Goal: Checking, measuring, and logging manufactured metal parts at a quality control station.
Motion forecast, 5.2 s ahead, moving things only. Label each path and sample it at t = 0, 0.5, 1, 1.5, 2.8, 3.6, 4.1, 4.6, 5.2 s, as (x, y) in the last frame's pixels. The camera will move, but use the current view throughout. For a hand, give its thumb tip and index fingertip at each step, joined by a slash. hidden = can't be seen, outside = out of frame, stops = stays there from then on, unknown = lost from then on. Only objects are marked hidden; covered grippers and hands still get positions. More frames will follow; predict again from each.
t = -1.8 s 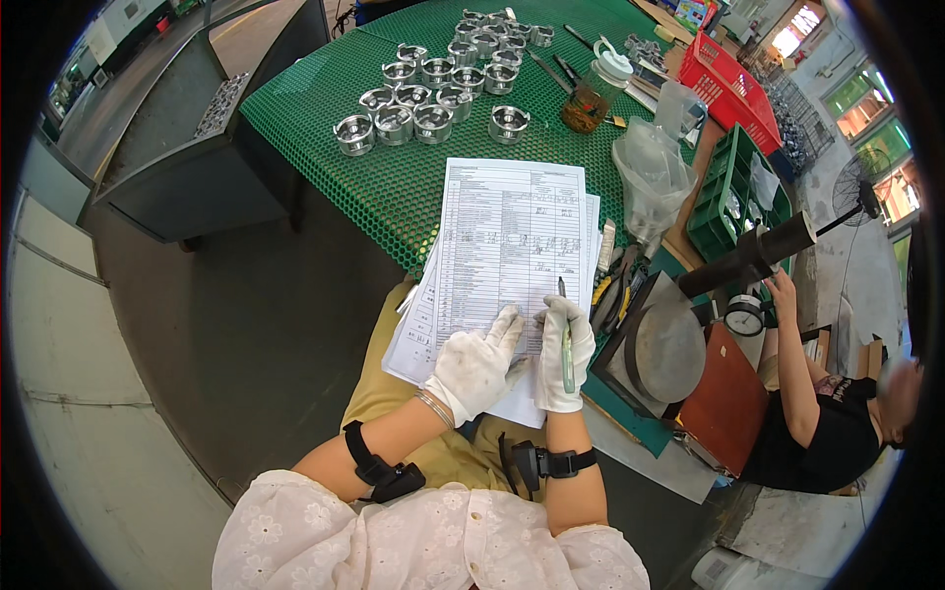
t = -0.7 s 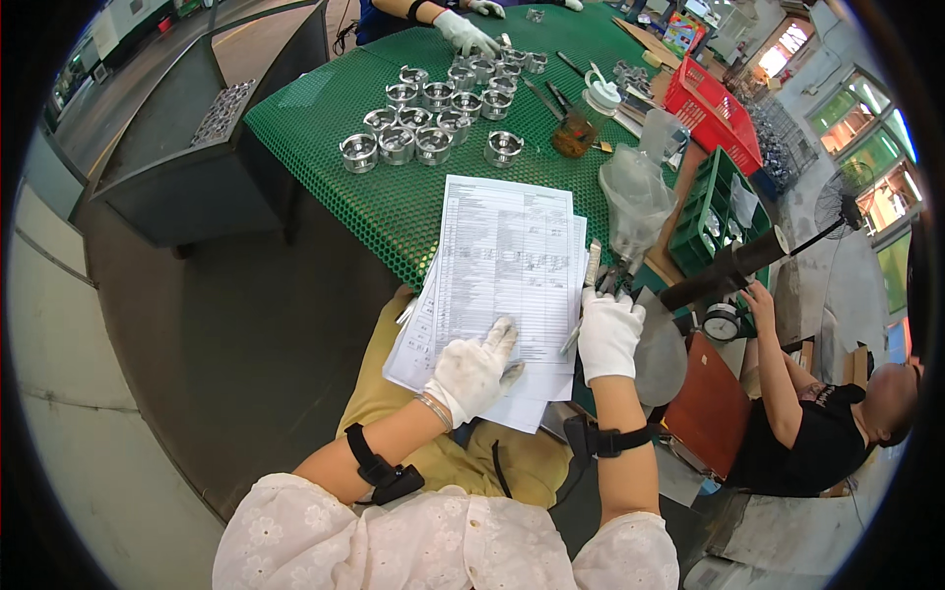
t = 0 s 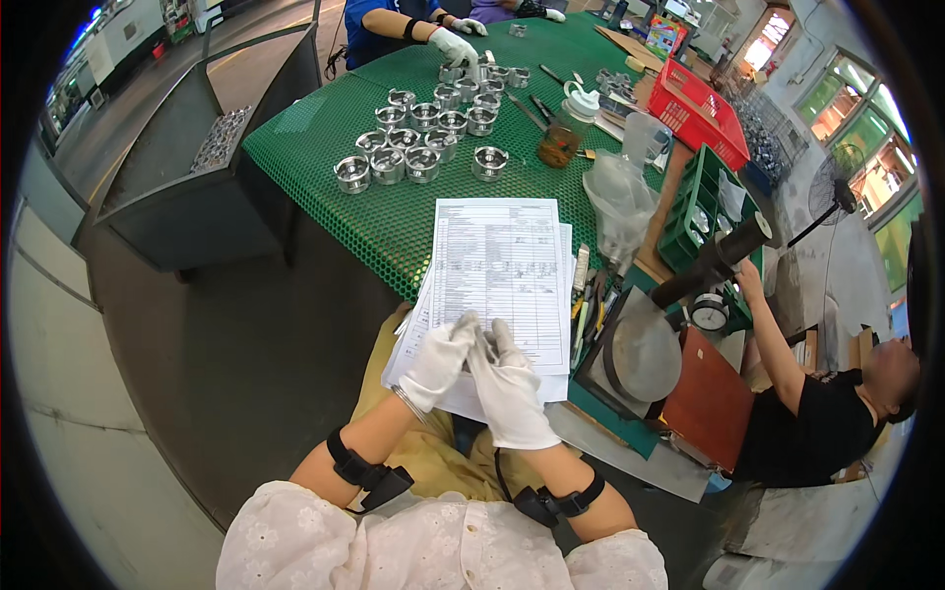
left hand: (474, 327)/(484, 330) (498, 346)/(496, 379) (489, 333)/(490, 349) (488, 333)/(489, 345) (484, 338)/(487, 352) (485, 348)/(482, 357) (548, 445)/(530, 416) (505, 396)/(496, 388) (541, 434)/(518, 430)
right hand: (475, 356)/(485, 328) (474, 478)/(481, 439) outside outside outside (540, 441)/(532, 427) (532, 375)/(524, 349) (510, 393)/(539, 331) (561, 341)/(542, 363)

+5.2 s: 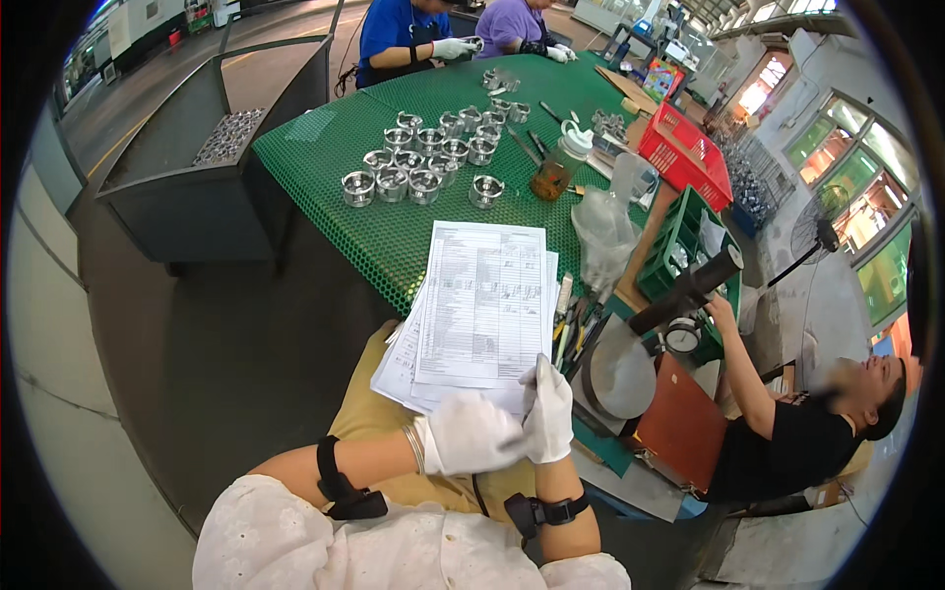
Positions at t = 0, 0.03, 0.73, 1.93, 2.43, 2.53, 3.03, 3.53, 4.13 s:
left hand: (520, 445)/(498, 440) (515, 431)/(494, 427) (490, 361)/(481, 324) (496, 361)/(483, 324) unknown
right hand: (542, 359)/(523, 380) (544, 358)/(527, 383) (495, 372)/(498, 395) stops

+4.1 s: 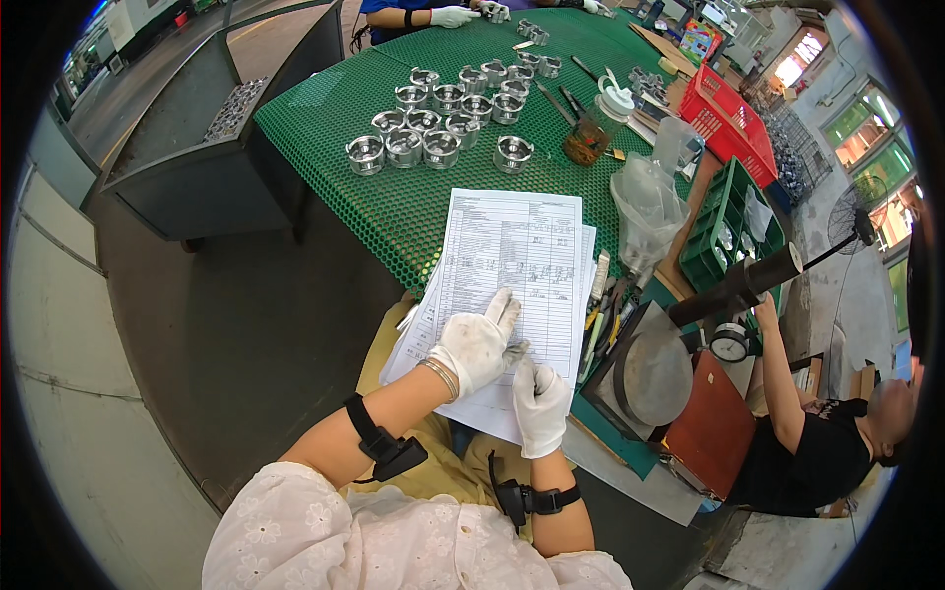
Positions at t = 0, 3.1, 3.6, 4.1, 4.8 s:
right hand: (520, 364)/(524, 389) (494, 342)/(491, 351) (492, 349)/(492, 354) (499, 355)/(503, 363) (542, 406)/(529, 428)

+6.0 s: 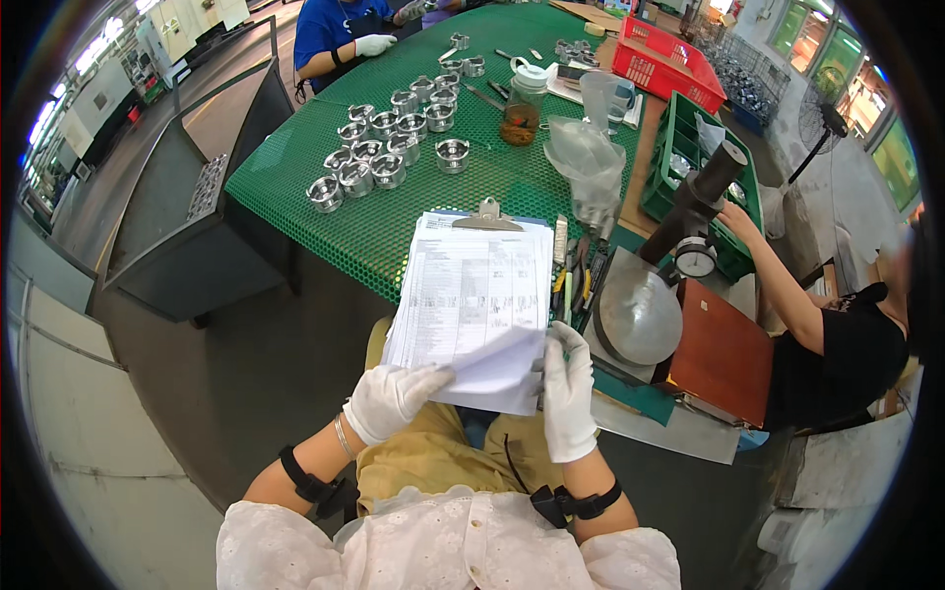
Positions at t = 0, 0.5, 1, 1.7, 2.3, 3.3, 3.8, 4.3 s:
stack of printed inspection forms: (475, 322) (464, 331) (471, 312) (407, 306) (400, 307) (397, 312) (403, 307) (405, 305)
blue clipboard with metal clip: (472, 310) (468, 321) (476, 311) (415, 305) (404, 304) (401, 309) (406, 305) (407, 303)
left hand: (426, 383)/(445, 368) (414, 416)/(432, 402) (383, 386)/(408, 378) (335, 334)/(348, 328) (335, 350)/(335, 337) (333, 377)/(339, 371) (343, 369)/(338, 353) (347, 357)/(326, 359)
right hand: (545, 348)/(556, 324) (516, 352)/(534, 329) (524, 335)/(534, 304) (502, 325)/(508, 311) (477, 236)/(473, 210) (469, 227)/(477, 224) stops

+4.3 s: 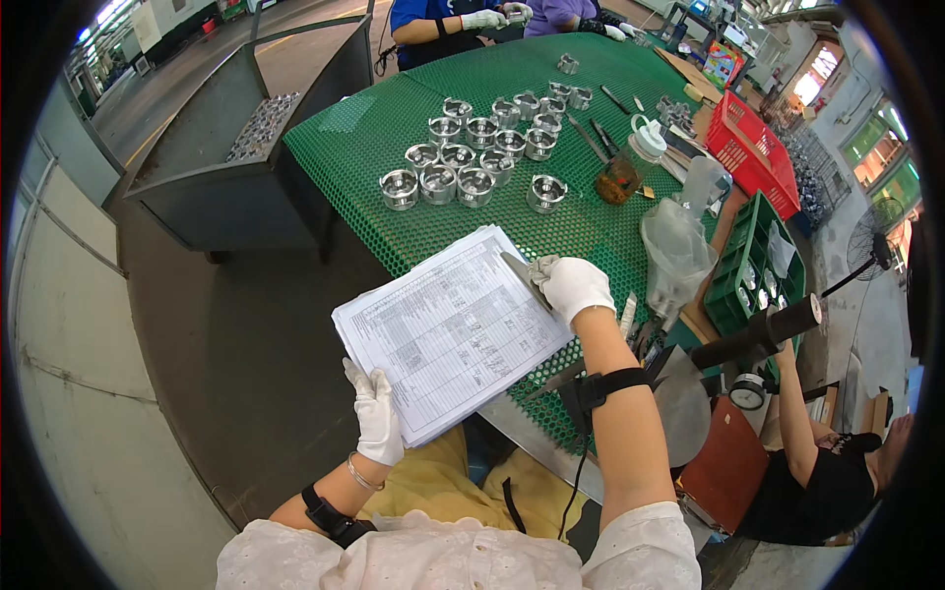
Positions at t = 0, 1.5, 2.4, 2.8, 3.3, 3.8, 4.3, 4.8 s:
stack of printed inspection forms: (452, 333) (528, 324) (552, 338) stops
blue clipboard with metal clip: (455, 332) (530, 318) (552, 334) stops
left hand: (377, 371)/(350, 361) (489, 377)/(499, 362) (534, 283)/(529, 278) (554, 294)/(543, 287) (548, 295)/(533, 288) (552, 305)/(542, 297) (548, 308)/(538, 298) (542, 308)/(536, 298)
right hand: (540, 273)/(549, 279) (618, 357)/(638, 338) (563, 308)/(555, 301) (560, 280)/(545, 279) (552, 296)/(543, 292) (556, 310)/(550, 304) (555, 314)/(553, 302) (554, 317)/(583, 296)

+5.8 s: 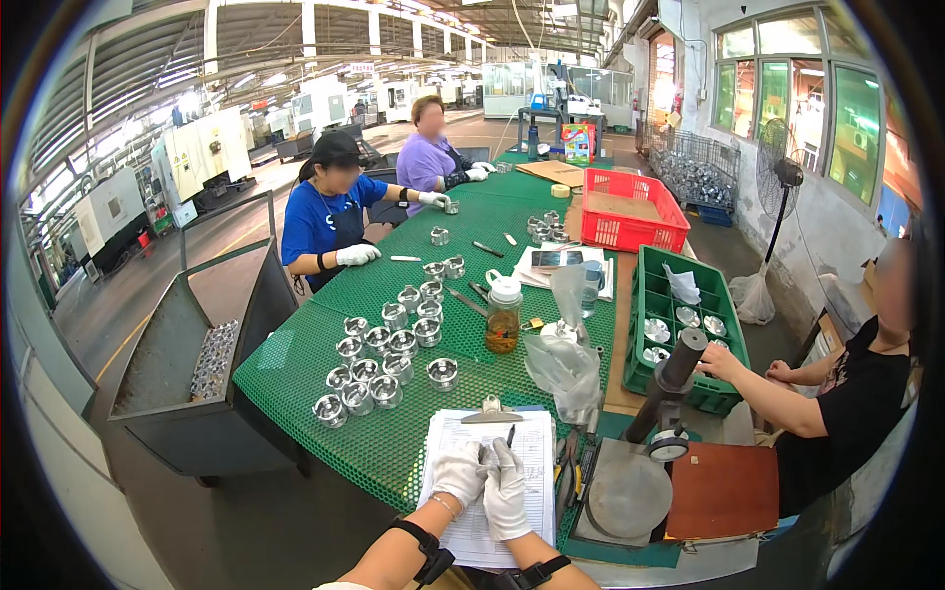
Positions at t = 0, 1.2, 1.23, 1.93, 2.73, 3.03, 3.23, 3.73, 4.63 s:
pale green pen: (505, 448) (504, 445) (504, 445) (480, 440) (456, 440) (474, 446) (474, 446) (472, 445) (463, 445)
left hand: (489, 463)/(477, 456) (488, 457)/(477, 454) (489, 457)/(478, 454) (466, 447)/(465, 446) (461, 448)/(466, 450) (470, 449)/(469, 444) (466, 449)/(466, 446) (465, 450)/(465, 440) (455, 453)/(454, 447)
right hand: (498, 471)/(499, 443) (493, 476)/(495, 446) (493, 476)/(493, 447) (475, 468)/(475, 442) (448, 463)/(444, 470) (466, 461)/(468, 466) (467, 461)/(469, 470) (464, 464)/(468, 464) (457, 464)/(463, 471)

